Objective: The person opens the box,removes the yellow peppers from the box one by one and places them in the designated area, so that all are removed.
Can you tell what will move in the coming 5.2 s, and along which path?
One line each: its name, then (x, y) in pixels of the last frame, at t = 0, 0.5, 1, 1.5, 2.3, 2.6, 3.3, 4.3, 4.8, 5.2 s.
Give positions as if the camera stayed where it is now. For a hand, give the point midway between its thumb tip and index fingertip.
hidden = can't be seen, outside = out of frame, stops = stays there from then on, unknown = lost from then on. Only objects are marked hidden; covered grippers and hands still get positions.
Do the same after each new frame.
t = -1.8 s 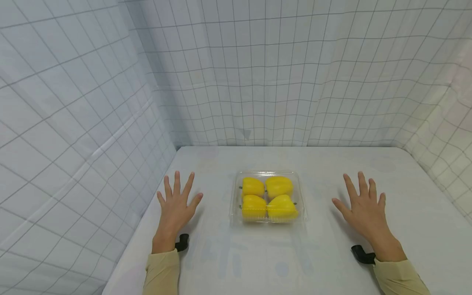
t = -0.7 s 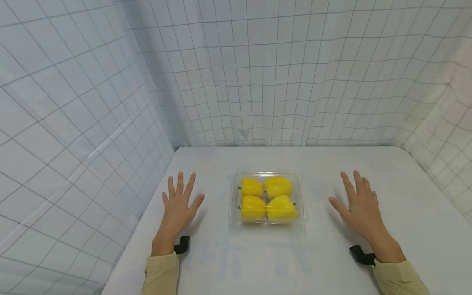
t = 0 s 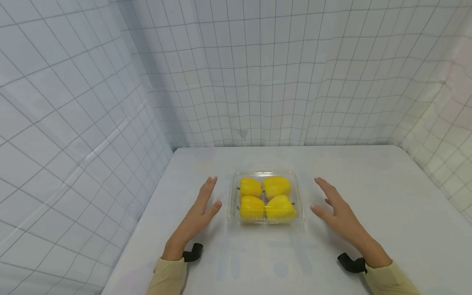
clear plastic clamshell box: (265, 199) (265, 199) (265, 199) (265, 197) (257, 193) (251, 194) (246, 194) (242, 196) stops
yellow bell pepper: (280, 209) (280, 209) (280, 209) (279, 207) (271, 205) (267, 204) (260, 205) (255, 206) stops
yellow bell pepper: (277, 187) (277, 187) (277, 187) (276, 186) (269, 183) (263, 183) (258, 184) (255, 186) stops
left hand: (211, 191) (226, 199) (229, 204) (229, 204) (218, 199) (210, 195) (205, 198) (201, 197) (201, 194) (199, 189)
right hand: (306, 194) (293, 203) (289, 206) (288, 204) (277, 200) (270, 200) (266, 199) (263, 201) (263, 198) (264, 193)

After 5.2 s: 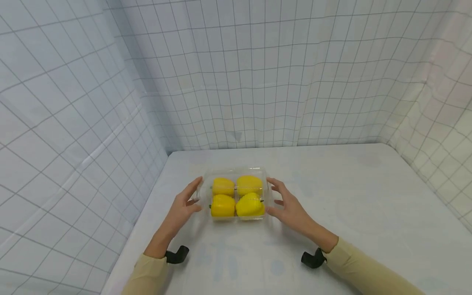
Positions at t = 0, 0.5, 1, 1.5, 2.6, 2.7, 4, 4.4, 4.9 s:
left hand: (194, 191) (192, 181) (194, 172) (195, 171) (200, 175) (200, 175) (198, 176) (197, 176) (194, 184)
right hand: (258, 192) (259, 183) (259, 170) (259, 166) (260, 171) (260, 171) (260, 171) (257, 172) (250, 182)

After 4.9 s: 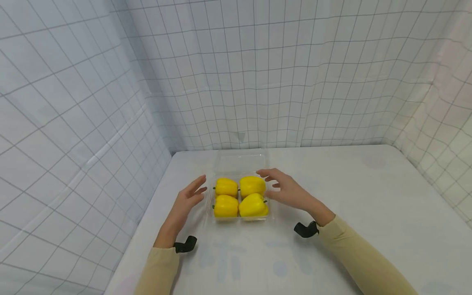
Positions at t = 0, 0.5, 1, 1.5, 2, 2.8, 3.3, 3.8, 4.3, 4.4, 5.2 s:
yellow bell pepper: (254, 206) (254, 206) (254, 206) (253, 206) (253, 206) (253, 204) (253, 202) (254, 199) (256, 195) (256, 195) (262, 187)
left hand: (197, 184) (200, 191) (204, 193) (204, 194) (204, 194) stops
right hand: (253, 183) (249, 196) (247, 202) (247, 203) (248, 203) (249, 201) (248, 199) (249, 196) (250, 193) (250, 192) (251, 185)

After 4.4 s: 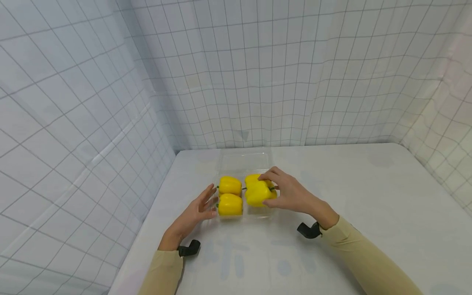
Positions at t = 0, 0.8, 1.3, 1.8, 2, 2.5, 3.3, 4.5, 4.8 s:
yellow bell pepper: (260, 194) (266, 186) (270, 181) (274, 176) (276, 174) (282, 170) (288, 169) (289, 177) (288, 177)
right hand: (254, 191) (255, 184) (258, 180) (263, 175) (265, 173) (271, 168) (277, 167) (276, 174) (275, 174)

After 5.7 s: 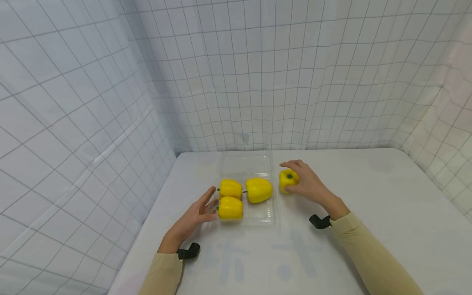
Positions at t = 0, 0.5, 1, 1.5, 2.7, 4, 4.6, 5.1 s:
right hand: (274, 177) (271, 177) (263, 181) (251, 185) (243, 190) (243, 188) (247, 187) (252, 186)

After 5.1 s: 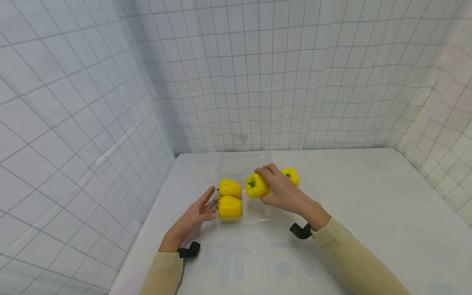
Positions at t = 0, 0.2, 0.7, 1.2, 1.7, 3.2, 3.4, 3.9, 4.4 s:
yellow bell pepper: (258, 185) (260, 185) (267, 183) (275, 184) (282, 188) (290, 199) stops
right hand: (251, 185) (253, 185) (260, 183) (268, 183) (276, 188) (285, 198) stops

